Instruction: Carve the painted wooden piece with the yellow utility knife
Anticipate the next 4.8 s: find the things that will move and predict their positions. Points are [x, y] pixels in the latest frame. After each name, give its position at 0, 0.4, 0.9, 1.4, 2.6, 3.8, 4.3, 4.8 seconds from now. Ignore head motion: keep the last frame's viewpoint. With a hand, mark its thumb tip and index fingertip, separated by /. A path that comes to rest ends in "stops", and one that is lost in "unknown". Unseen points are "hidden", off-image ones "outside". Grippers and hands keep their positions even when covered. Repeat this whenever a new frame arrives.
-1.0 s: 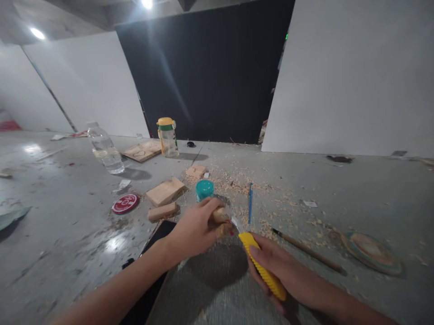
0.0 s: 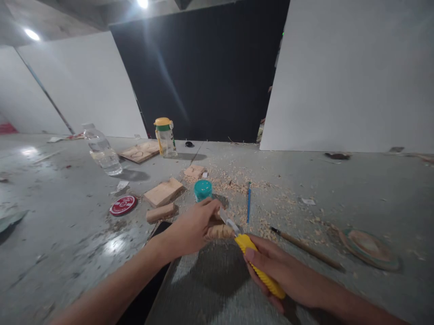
yellow utility knife: [254, 258] [252, 250] [258, 242] [255, 248] [259, 234] [253, 235] [253, 245] [257, 218]
painted wooden piece: [220, 217] [219, 218] [219, 218] [219, 218] [225, 225] [219, 218] [221, 222] [212, 220]
left hand: [231, 230]/[220, 224] [232, 233]/[219, 221] [220, 221]/[211, 221] [234, 236]/[216, 222] [229, 229]/[219, 222] [237, 249]/[226, 206] [235, 258]/[230, 205] [226, 256]/[229, 212]
right hand: [241, 247]/[247, 266] [242, 249]/[248, 266] [247, 232]/[250, 250] [247, 247]/[247, 263] [245, 236]/[252, 242] [251, 246]/[246, 233] [248, 256]/[253, 245] [262, 215]/[266, 214]

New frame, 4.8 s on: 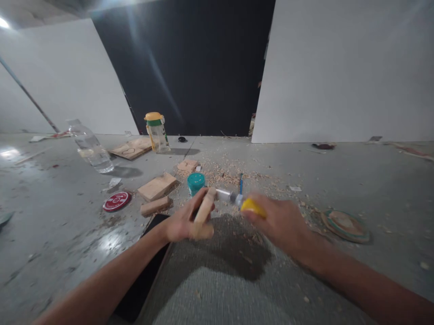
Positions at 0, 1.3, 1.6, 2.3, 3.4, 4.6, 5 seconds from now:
yellow utility knife: [247, 204] [254, 224] [251, 236] [253, 234] [261, 212] [264, 206] [258, 204]
painted wooden piece: [205, 209] [223, 230] [215, 219] hidden [219, 211] [212, 204] [229, 209]
left hand: [218, 239]/[221, 201] [228, 263]/[227, 211] [226, 246]/[217, 211] unknown
right hand: [251, 201]/[255, 201] [246, 231]/[254, 229] [244, 242]/[252, 242] [252, 229]/[257, 227] [254, 213]/[265, 225] [251, 214]/[266, 217] [241, 217]/[245, 219]

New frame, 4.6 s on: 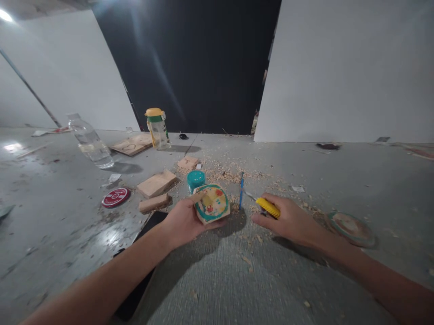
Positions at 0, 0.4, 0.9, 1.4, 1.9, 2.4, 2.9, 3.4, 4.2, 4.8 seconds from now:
yellow utility knife: [264, 206] [259, 204] [266, 209] [263, 212] [270, 206] [263, 218] [259, 216] [271, 209] [258, 219] [264, 202]
painted wooden piece: [212, 203] [229, 208] [233, 221] [229, 232] [214, 210] [219, 216] [220, 219] [218, 217] stops
left hand: [207, 191]/[218, 191] [227, 207]/[226, 193] [243, 237]/[233, 216] [243, 234]/[245, 223] [217, 202]/[221, 198] [230, 216]/[235, 209] [234, 224]/[238, 220] [231, 222]/[230, 212] [230, 223]/[233, 214] [230, 227]/[232, 222]
right hand: [251, 214]/[267, 217] [241, 217]/[244, 219] [246, 219]/[251, 220] [245, 218]/[245, 219] [263, 212]/[271, 216] [253, 221]/[269, 231] [253, 222]/[267, 225] [263, 208]/[281, 223] [251, 226]/[264, 226] [266, 202]/[277, 211]

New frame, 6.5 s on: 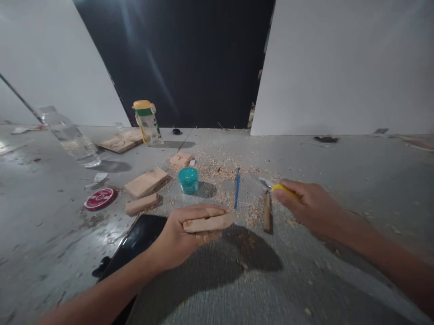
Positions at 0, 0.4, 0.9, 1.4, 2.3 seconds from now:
yellow utility knife: [279, 190] [260, 235] [274, 193] [272, 233] [258, 248]
left hand: [224, 237]/[228, 217] [225, 236]/[232, 217] [227, 242]/[234, 225] [226, 237]/[230, 220] [224, 235]/[231, 215]
right hand: [274, 191]/[289, 205] [252, 241]/[264, 243] [269, 200]/[277, 205] [261, 215]/[257, 235] [252, 245]/[261, 270]

